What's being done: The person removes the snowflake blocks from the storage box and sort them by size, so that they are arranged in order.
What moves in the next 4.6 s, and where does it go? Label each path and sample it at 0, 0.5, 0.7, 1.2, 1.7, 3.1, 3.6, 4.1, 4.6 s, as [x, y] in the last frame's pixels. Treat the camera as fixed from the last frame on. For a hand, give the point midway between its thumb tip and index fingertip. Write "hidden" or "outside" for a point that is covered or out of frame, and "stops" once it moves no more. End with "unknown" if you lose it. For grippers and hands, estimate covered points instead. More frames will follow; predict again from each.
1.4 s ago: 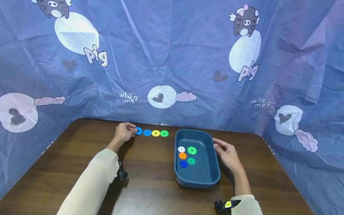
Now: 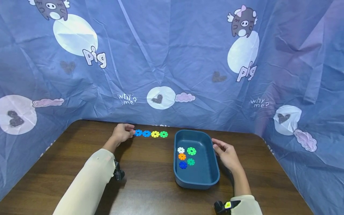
light green snowflake block: [191, 151] [191, 151] [191, 151] [191, 151] [191, 151] [191, 151] [192, 152] [193, 152] [198, 155]
left hand: [135, 129] [142, 123] [149, 123] [165, 126] [178, 131] [191, 143] [192, 147] [193, 149] [197, 152]

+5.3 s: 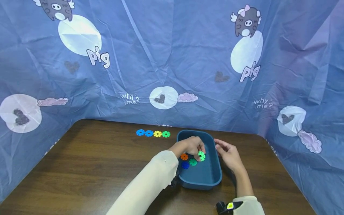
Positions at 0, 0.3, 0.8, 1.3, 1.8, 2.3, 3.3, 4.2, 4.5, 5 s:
light green snowflake block: [201, 156] [202, 157] [201, 153] [190, 143] [170, 134] [146, 132] [129, 132] stops
left hand: [200, 155] [200, 154] [199, 148] [188, 140] [168, 131] [145, 129] [130, 129] [130, 129] [130, 129] [132, 126]

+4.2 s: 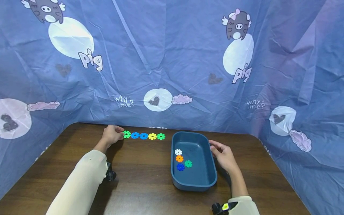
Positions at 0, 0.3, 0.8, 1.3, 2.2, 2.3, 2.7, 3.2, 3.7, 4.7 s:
left hand: [125, 132] [125, 132] [126, 129] [141, 126] [172, 138] [175, 140] [185, 149] [190, 159] [191, 160] [192, 163]

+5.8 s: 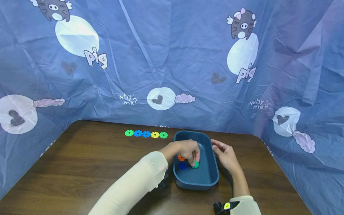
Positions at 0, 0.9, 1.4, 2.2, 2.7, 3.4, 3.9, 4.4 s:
teal green snowflake block: [196, 164] [188, 147] [168, 137] [135, 128] [119, 129] [119, 132] stops
left hand: [193, 161] [186, 143] [167, 135] [136, 126] [120, 127] [120, 129] stops

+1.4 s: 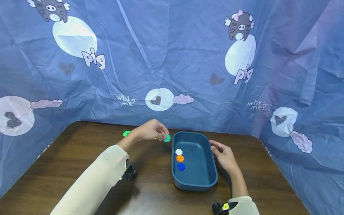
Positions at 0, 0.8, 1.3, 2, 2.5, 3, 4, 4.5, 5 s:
teal green snowflake block: [167, 138] [134, 129] [117, 130] [118, 133] stops
left hand: [166, 136] [134, 127] [118, 128] [118, 130] [120, 131] [119, 131] [138, 126] [162, 135] [181, 149]

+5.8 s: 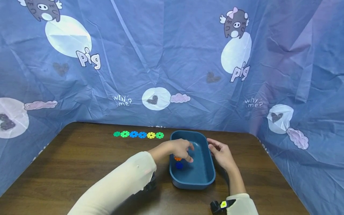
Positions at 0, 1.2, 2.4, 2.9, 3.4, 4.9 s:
orange snowflake block: [178, 159] [186, 165] [193, 169] stops
dark blue snowflake block: [179, 166] [179, 166] [185, 167] stops
left hand: [191, 153] [189, 159] [190, 162] [190, 160] [192, 160] [192, 157]

